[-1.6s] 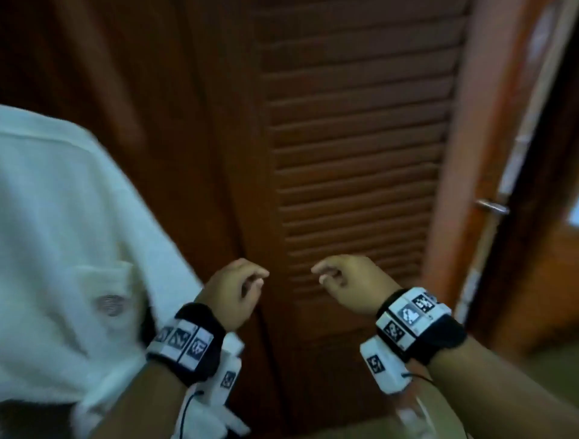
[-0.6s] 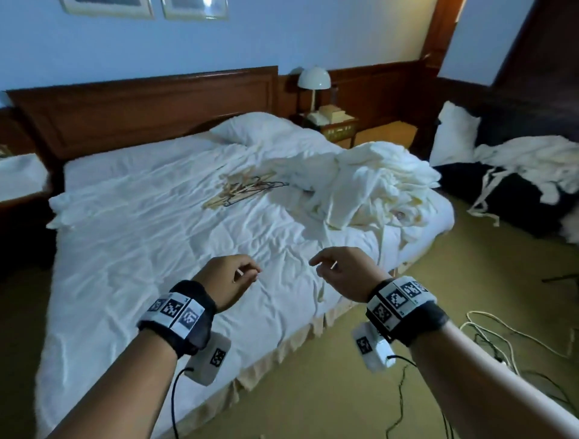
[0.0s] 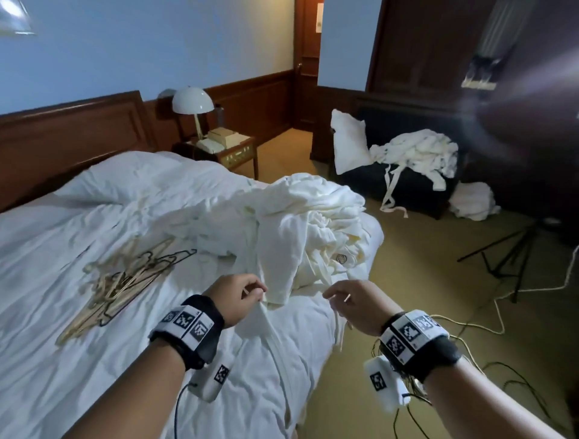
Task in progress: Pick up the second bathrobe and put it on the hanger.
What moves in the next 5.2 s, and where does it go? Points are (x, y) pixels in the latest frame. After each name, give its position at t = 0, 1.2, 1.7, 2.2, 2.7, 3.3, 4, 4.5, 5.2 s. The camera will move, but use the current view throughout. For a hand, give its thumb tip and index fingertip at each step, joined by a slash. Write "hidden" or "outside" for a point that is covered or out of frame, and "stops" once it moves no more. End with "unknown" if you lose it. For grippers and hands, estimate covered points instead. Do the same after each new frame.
white bathrobe: (291, 217) (293, 205) (283, 216) (268, 165) (227, 223) outside outside stops
beige plastic hanger: hidden hidden hidden hidden hidden hidden (134, 261) (134, 261) (113, 268)
left hand: (258, 292)/(265, 293) (278, 212)/(274, 210) (272, 224)/(271, 220) (246, 128)/(242, 131) (176, 176)/(173, 183) outside (81, 384)/(78, 385) (76, 395)/(73, 398) (86, 377)/(87, 382)
right hand: (335, 298)/(324, 299) (288, 208)/(287, 208) (311, 220)/(301, 189) (296, 119)/(288, 111) (262, 177)/(264, 178) (13, 237)/(6, 232) (150, 306)/(151, 304) (120, 304)/(116, 301) (116, 291)/(112, 295)

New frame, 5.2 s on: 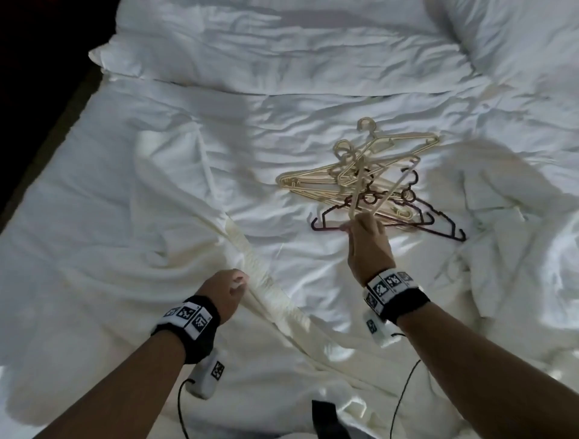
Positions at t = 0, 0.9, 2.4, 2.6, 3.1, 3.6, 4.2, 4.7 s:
white bathrobe: (226, 317) (226, 317) outside outside outside outside outside outside
beige plastic hanger: (380, 186) outside outside outside hidden hidden outside (445, 200)
left hand: (247, 283)/(246, 279) outside unknown
right hand: (351, 234)/(343, 231) outside outside outside unknown

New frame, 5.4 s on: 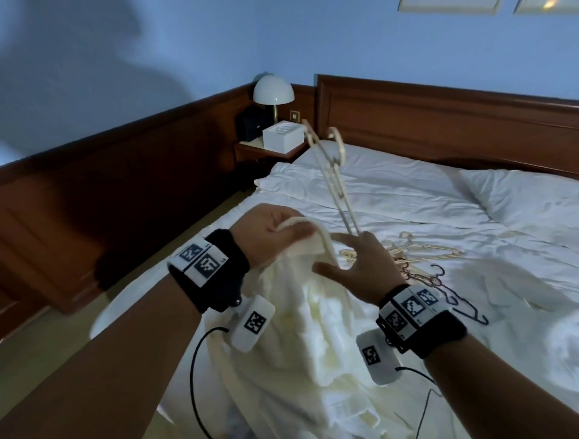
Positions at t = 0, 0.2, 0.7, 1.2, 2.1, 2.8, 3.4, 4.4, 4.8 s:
white bathrobe: (299, 330) (305, 318) (287, 292) (314, 319) (323, 342) (314, 351) (279, 351) (300, 362) (303, 368)
beige plastic hanger: (335, 186) (329, 150) (333, 197) (303, 151) (299, 177) (319, 224) (346, 240) (298, 305) (299, 313)
left hand: (313, 223)/(313, 235) (299, 233)/(291, 227) (204, 167)/(206, 173) (311, 232)/(306, 238) (330, 285)/(320, 247) (317, 297)/(322, 284) (234, 269)/(231, 277) (266, 259)/(277, 260) (278, 274)/(282, 269)
right hand: (317, 266)/(326, 243) (352, 213)/(356, 214) (355, 236)/(360, 239) (326, 218)/(329, 232) (332, 240)/(346, 255) (333, 269)/(363, 285) (404, 258)/(401, 268) (348, 299)/(352, 310) (349, 305)/(354, 318)

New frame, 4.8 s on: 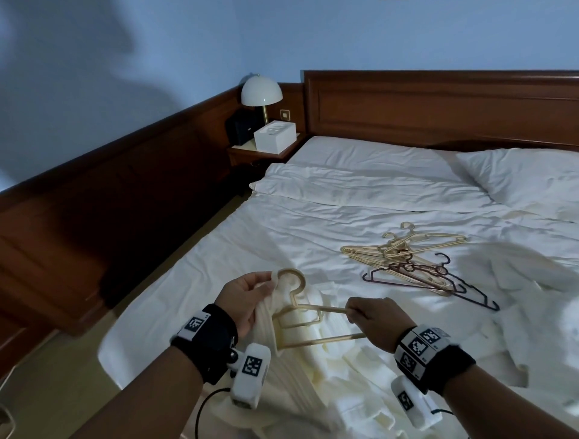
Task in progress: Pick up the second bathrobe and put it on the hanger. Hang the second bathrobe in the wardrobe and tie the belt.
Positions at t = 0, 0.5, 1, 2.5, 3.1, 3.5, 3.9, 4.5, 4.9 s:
white bathrobe: (308, 380) (320, 385) (317, 395) (304, 377) (242, 347) outside hidden hidden hidden
beige plastic hanger: (300, 321) (318, 331) (326, 332) (298, 316) (199, 277) outside hidden hidden hidden
left hand: (274, 283)/(278, 278) (302, 292)/(300, 285) (293, 294)/(298, 287) (271, 289)/(262, 302) (181, 240)/(164, 263) outside unknown
right hand: (351, 308)/(357, 321) (320, 300)/(319, 305) (312, 282)/(311, 294) (361, 279)/(349, 270) (296, 301)/(287, 287) outside unknown

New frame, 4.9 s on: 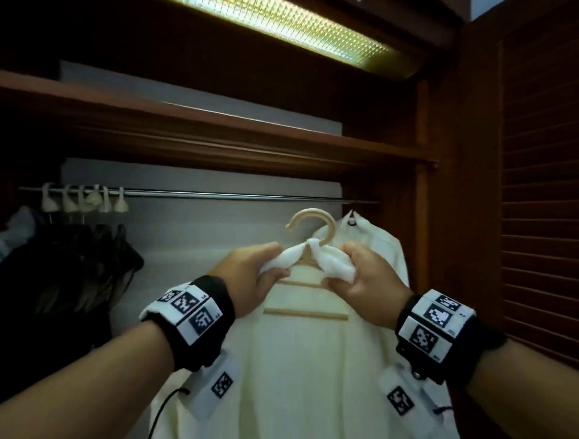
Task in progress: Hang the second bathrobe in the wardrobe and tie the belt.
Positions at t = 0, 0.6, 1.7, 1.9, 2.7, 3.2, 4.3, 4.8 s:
white bathrobe: (303, 358) (264, 269) (300, 250) (297, 252) (285, 260) (287, 261) (292, 267) (291, 272)
beige plastic hanger: (306, 288) (269, 247) (296, 230) stops
left hand: (287, 268)/(278, 265) (258, 228)/(255, 237) (282, 214)/(282, 219) (280, 211)/(282, 214) (288, 220)/(281, 223) (288, 209)/(281, 221) (294, 212)/(292, 214) (281, 231)/(273, 225)
right hand: (318, 283)/(334, 269) (283, 231)/(284, 229) (304, 215)/(306, 215) (298, 213)/(306, 216) (295, 219)/(302, 223) (300, 208)/(303, 220) (300, 219)/(307, 222) (301, 226)/(313, 221)

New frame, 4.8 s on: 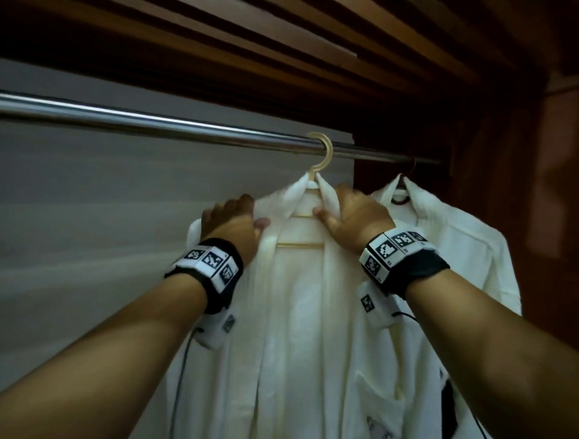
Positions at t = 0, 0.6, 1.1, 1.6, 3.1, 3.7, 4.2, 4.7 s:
white bathrobe: (299, 317) (322, 362) (322, 362) (345, 396) (346, 412) (361, 415) (353, 431) outside
left hand: (268, 219)/(250, 206) (278, 380)/(227, 345) outside outside outside (288, 435)/(242, 401) outside outside
right hand: (315, 207)/(336, 195) (352, 426)/(355, 365) outside outside/(439, 431) outside outside outside outside

